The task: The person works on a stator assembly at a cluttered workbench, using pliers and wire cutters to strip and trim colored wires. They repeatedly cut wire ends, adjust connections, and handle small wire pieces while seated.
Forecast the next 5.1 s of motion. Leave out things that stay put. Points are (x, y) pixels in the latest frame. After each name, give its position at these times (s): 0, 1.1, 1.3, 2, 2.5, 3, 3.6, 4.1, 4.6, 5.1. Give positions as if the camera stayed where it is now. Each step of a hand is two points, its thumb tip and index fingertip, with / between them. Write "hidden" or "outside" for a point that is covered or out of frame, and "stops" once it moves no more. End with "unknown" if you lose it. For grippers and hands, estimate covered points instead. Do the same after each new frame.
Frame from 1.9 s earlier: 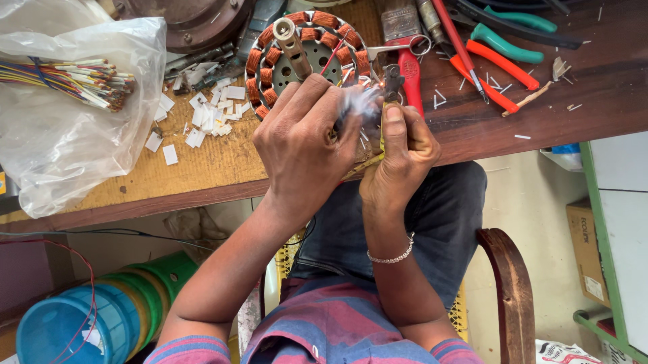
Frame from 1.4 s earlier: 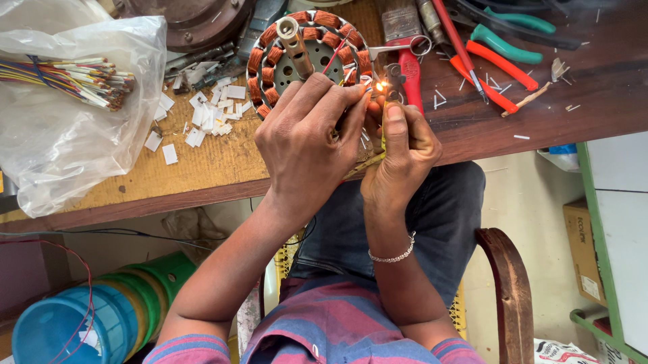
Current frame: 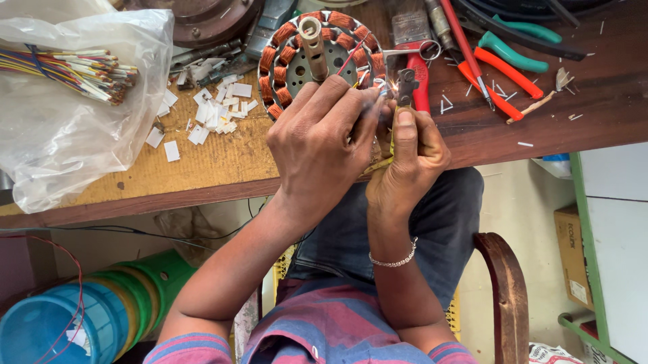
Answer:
stator with copper coils and colored leads: (321, 69) (316, 79) (316, 79) (316, 80) (295, 85) (294, 94) (292, 94) (295, 96) (298, 97) (280, 86)
yellow-taped welding tool with red cord: (400, 109) (416, 105) (423, 108) (373, 121) (370, 113) (347, 167) stops
left hand: (376, 102)/(372, 95) (271, 98)/(257, 78) (229, 98)/(217, 80) (282, 90)/(252, 49) (255, 77)/(245, 24) (314, 103)/(304, 89) (315, 114)/(306, 102) (315, 107)/(304, 105) (318, 110)/(308, 106) (332, 111)/(317, 104)
right hand: (405, 113)/(395, 114) (422, 109)/(412, 103) (425, 104)/(411, 97) (374, 104)/(382, 101) (376, 102)/(383, 104) (400, 107)/(400, 105) (365, 55)/(373, 56) (419, 40)/(417, 53) (370, 67)/(374, 59) (430, 70)/(428, 72)

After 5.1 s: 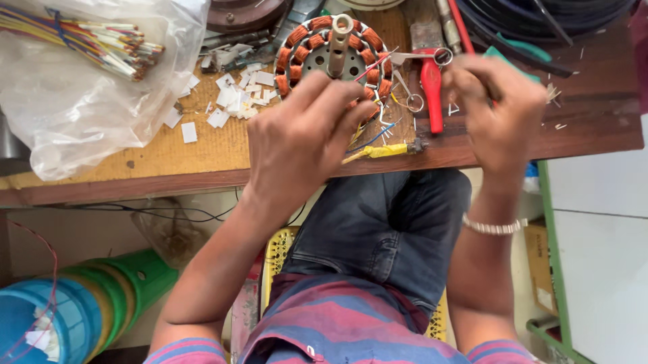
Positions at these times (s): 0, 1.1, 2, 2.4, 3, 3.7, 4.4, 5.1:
stator with copper coils and colored leads: (333, 71) (435, 54) (447, 73) (453, 76) (478, 70) (405, 79) (382, 73) (383, 70)
yellow-taped welding tool with red cord: (393, 150) (510, 156) (573, 39) (580, 62) (568, 70) (511, 77) (468, 73) (466, 72)
left hand: (372, 101)/(356, 93) (422, 51)/(411, 44) (439, 66)/(448, 30) (462, 47)/(449, 36) (469, 31)/(447, 26) (413, 78)/(416, 57) (406, 91)/(424, 59) (404, 93)/(425, 59)
right hand: (458, 68)/(453, 70) (460, 158)/(482, 170) (525, 43)/(508, 33) (518, 70)/(505, 63) (515, 75)/(499, 64) (477, 78)/(460, 73) (462, 78)/(446, 83) (461, 80)/(447, 85)

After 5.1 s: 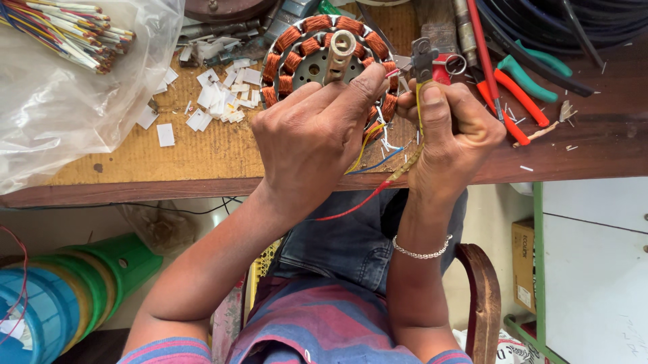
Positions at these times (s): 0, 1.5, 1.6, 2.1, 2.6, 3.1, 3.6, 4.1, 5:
stator with copper coils and colored leads: (330, 78) (330, 81) (330, 81) (329, 81) (330, 81) (330, 80) (327, 81) (326, 80) (404, 83)
yellow-taped welding tool with red cord: (421, 85) (419, 84) (419, 84) (419, 83) (419, 83) (419, 82) (417, 83) (416, 81) (445, 76)
left hand: (364, 100)/(384, 63) (361, 101)/(381, 63) (361, 100)/(382, 64) (360, 100)/(383, 64) (361, 100)/(382, 64) (358, 102)/(383, 63) (361, 98)/(379, 65) (356, 102)/(380, 60) (383, 149)/(393, 132)
right hand: (430, 84)/(416, 88) (427, 85)/(414, 88) (427, 86)/(414, 88) (428, 83)/(415, 86) (428, 83)/(415, 86) (428, 82)/(414, 85) (426, 82)/(412, 87) (426, 80)/(412, 86) (451, 71)/(455, 66)

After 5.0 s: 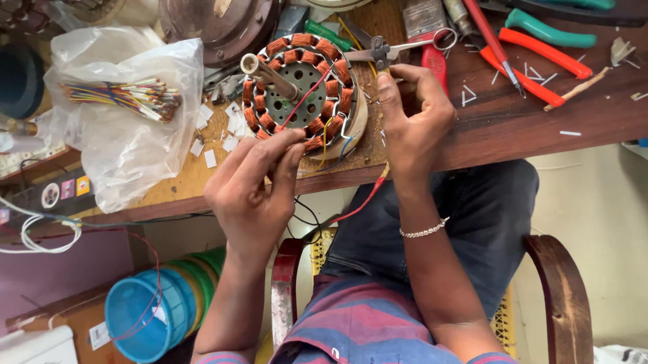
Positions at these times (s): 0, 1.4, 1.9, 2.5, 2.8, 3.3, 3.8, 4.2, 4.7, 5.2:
stator with copper coils and colored leads: (300, 93) (286, 92) (280, 84) (279, 80) (280, 77) stops
yellow-taped welding tool with red cord: (383, 81) (384, 88) (401, 83) (381, 95) (378, 102) (377, 100) stops
left hand: (298, 143)/(294, 129) (319, 132)/(310, 122) (340, 90)/(332, 76) (342, 88)/(330, 86) (339, 93)/(332, 88) (337, 90)/(331, 86) (338, 90)/(332, 86) (338, 89)/(330, 86) stops
right hand: (384, 76)/(393, 72) (382, 81)/(389, 81) (401, 82)/(406, 73) (386, 97)/(382, 95) (380, 105)/(382, 101) (381, 103)/(378, 102) (378, 106)/(376, 103) (379, 104)/(378, 101) stops

